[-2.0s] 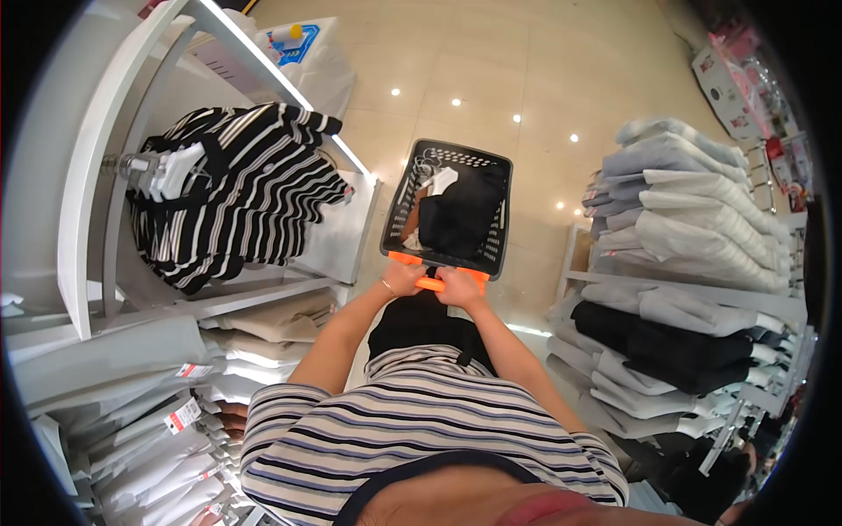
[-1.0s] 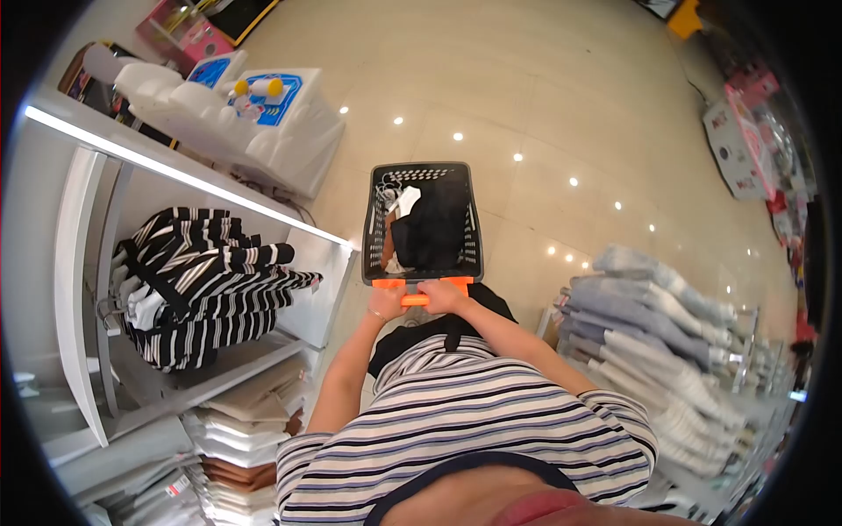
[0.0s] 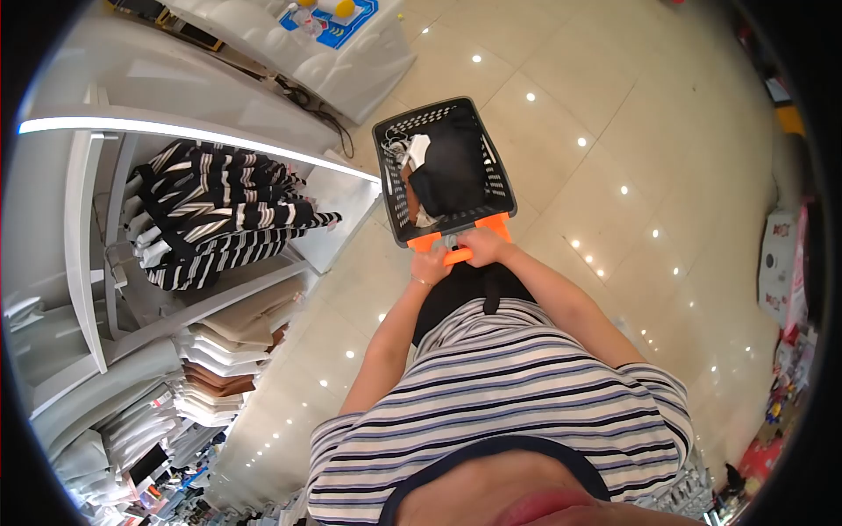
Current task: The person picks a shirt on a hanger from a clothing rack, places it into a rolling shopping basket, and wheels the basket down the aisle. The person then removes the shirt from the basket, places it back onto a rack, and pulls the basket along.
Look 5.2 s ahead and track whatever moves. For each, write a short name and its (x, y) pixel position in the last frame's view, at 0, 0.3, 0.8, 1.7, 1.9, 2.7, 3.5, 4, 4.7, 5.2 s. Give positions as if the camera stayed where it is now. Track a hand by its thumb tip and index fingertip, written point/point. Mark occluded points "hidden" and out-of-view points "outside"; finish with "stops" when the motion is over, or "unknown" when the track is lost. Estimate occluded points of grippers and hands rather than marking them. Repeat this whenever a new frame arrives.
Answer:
black rolling shopping basket with orange handle: (445, 176) (435, 170) (437, 153) (441, 144) (447, 151) (457, 178) (430, 216) (419, 227) stops
left hand: (453, 255)/(444, 257) (458, 246)/(451, 242) (460, 222)/(449, 221) (466, 219)/(455, 215) (479, 227)/(469, 224) (508, 255)/(498, 256) (503, 280)/(493, 282) (488, 278)/(482, 279) (499, 280)/(496, 280) (496, 274)/(488, 276)
right hand: (470, 257)/(466, 250) (475, 244)/(472, 236) (478, 220)/(473, 212) (482, 213)/(476, 205) (495, 221)/(488, 211) (522, 252)/(513, 243) (514, 272)/(505, 267) (495, 268)/(488, 266) (502, 263)/(492, 266) (500, 269)/(491, 267)

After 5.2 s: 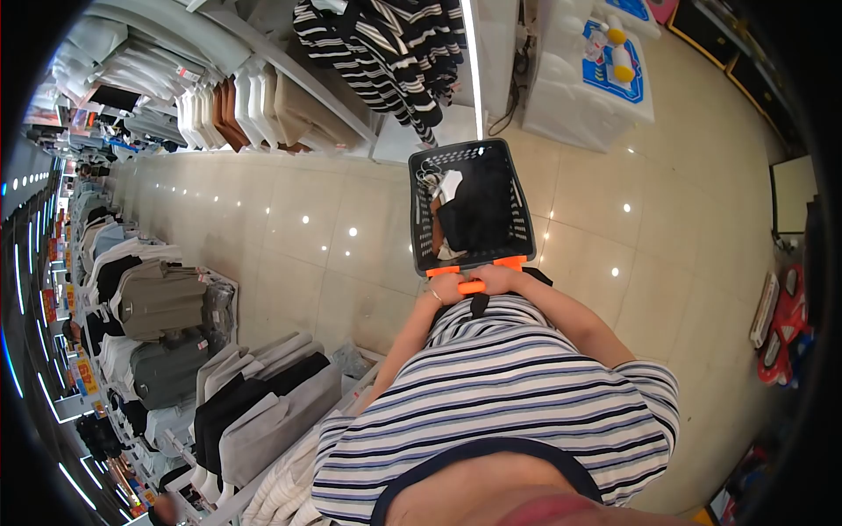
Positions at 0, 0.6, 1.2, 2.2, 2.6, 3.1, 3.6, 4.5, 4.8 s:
black rolling shopping basket with orange handle: (471, 210) (458, 210) (451, 211) (426, 218) (419, 218) (415, 216) (412, 211) (408, 214) (405, 214)
left hand: (468, 293)/(462, 288) (455, 294)/(447, 290) (454, 297)/(445, 292) (439, 300)/(430, 299) (435, 297)/(428, 295) (435, 296)/(426, 293) (431, 294)/(423, 290) stops
right hand: (476, 292)/(472, 284) (460, 293)/(459, 288) (460, 296)/(458, 290) (443, 299)/(442, 295) (440, 292)/(438, 289) (439, 292)/(437, 289) (436, 286)/(432, 282) stops

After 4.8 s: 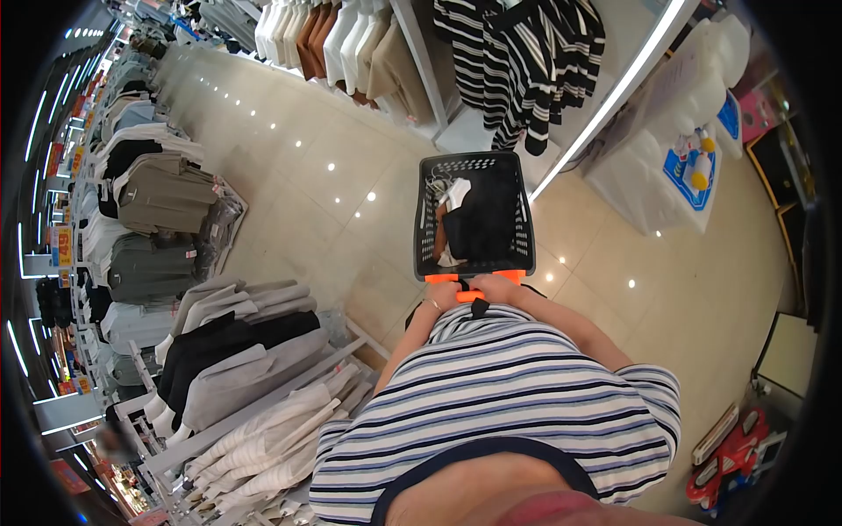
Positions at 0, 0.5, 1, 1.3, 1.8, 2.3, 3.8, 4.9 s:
black rolling shopping basket with orange handle: (474, 220) (472, 214) (462, 210) (443, 202) (422, 184) (402, 163) (336, 107) (288, 93)
left hand: (465, 299)/(459, 293) (468, 298)/(461, 293) (461, 293)/(452, 288) (447, 283)/(439, 278) (439, 264)/(436, 260) (440, 229)/(437, 229) (377, 131)/(374, 134) (322, 101)/(323, 105)
right hand: (475, 299)/(473, 292) (482, 292)/(477, 288) (472, 287)/(468, 284) (455, 276)/(452, 272) (454, 258)/(453, 247) (453, 220)/(452, 211) (385, 119)/(381, 115) (330, 93)/(329, 88)

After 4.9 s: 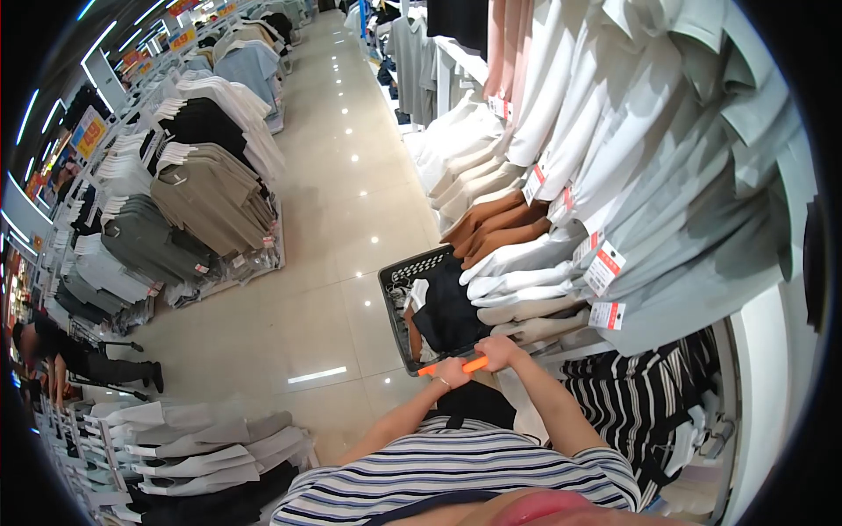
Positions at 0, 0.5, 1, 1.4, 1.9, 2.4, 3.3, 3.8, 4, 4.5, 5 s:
black rolling shopping basket with orange handle: (438, 309) (425, 269) (412, 241) (398, 216) (385, 188) (385, 162) (379, 134) (372, 121) (367, 117) (362, 105) (361, 93)
left hand: (470, 371)/(465, 369) (455, 330)/(450, 327) (438, 298)/(431, 296) (419, 270)/(413, 267) (399, 234)/(397, 233) (388, 204)/(383, 202) (383, 170)/(378, 169) (379, 149)/(376, 149) (377, 141)/(373, 142) (371, 125)/(367, 126) (364, 113)/(361, 115)
right hand: (483, 368)/(484, 356) (469, 321)/(465, 310) (449, 289)/(445, 278) (430, 261)/(427, 252) (410, 230)/(410, 223) (399, 199)/(397, 195) (388, 149)/(392, 151) (393, 130)/(391, 126) (390, 123)/(388, 120) (382, 111)/(381, 109) (373, 101)/(372, 101)

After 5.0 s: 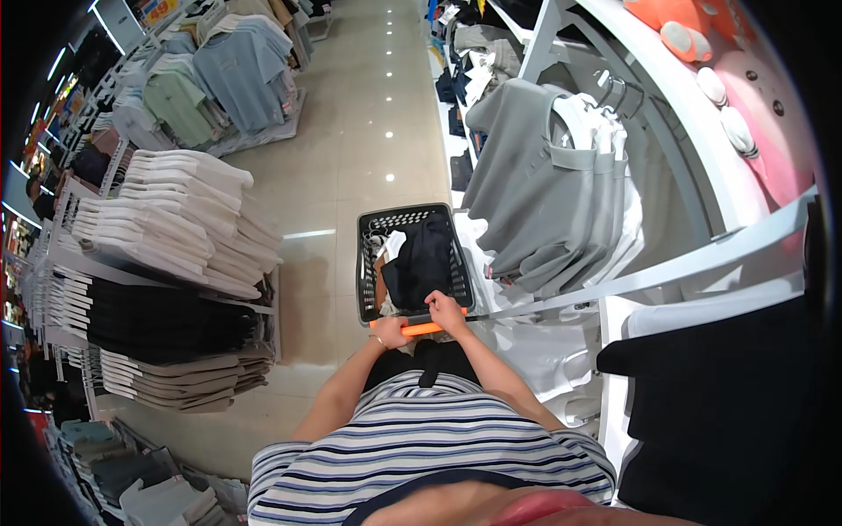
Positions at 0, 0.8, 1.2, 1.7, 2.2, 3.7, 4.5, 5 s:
black rolling shopping basket with orange handle: (413, 266) (401, 221) (390, 199) (385, 172) (387, 135) (378, 73) (388, 52) (393, 42)
left hand: (411, 338)/(405, 330) (405, 290)/(399, 283) (400, 260)/(396, 255) (396, 230)/(393, 225) (388, 181)/(384, 178) (374, 98)/(370, 98) (371, 75)/(369, 73) (373, 62)/(374, 60)
right hand: (432, 303)/(431, 301) (427, 255)/(427, 252) (424, 229)/(425, 223) (423, 200)/(424, 191) (411, 160)/(413, 154) (395, 88)/(394, 86) (391, 64)/(391, 64) (390, 53)/(392, 53)

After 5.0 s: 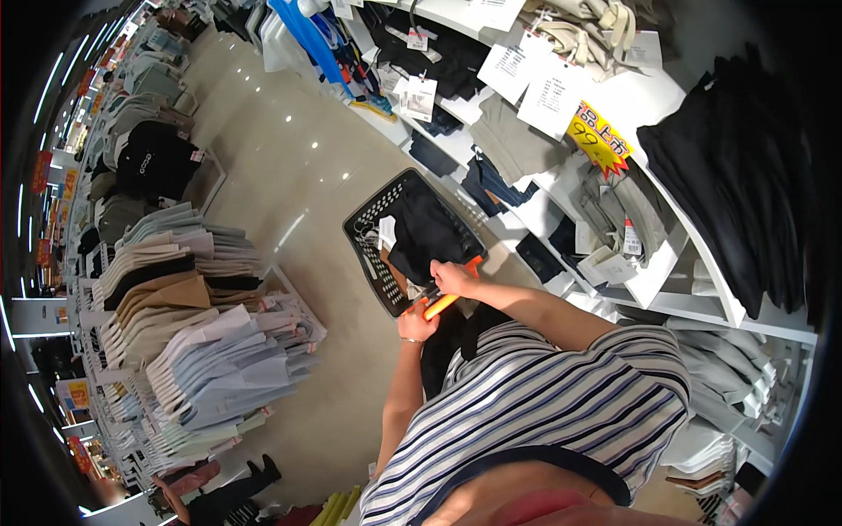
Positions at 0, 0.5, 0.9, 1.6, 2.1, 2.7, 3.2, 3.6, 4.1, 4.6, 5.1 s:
black rolling shopping basket with orange handle: (413, 242) (370, 210) (351, 198) (327, 167) (315, 143) (295, 132) (276, 127) (267, 122) (261, 113) (257, 99) (246, 94)
left hand: (434, 315)/(426, 305) (399, 267)/(390, 266) (388, 248)/(379, 247) (363, 209)/(355, 209) (348, 187)/(339, 184) (324, 165)/(316, 169) (303, 154)/(294, 157) (291, 146)/(283, 150) (282, 136)/(275, 139) (270, 125)/(264, 126) (258, 115)/(253, 116)
right hand: (438, 277)/(438, 272) (404, 230)/(403, 224) (392, 210)/(392, 205) (363, 174)/(365, 168) (341, 152)/(344, 147) (322, 137)/(322, 132) (302, 125)/(303, 122) (292, 116)/(293, 114) (278, 110)/(286, 114) (268, 100)/(275, 104) (261, 91)/(261, 91)

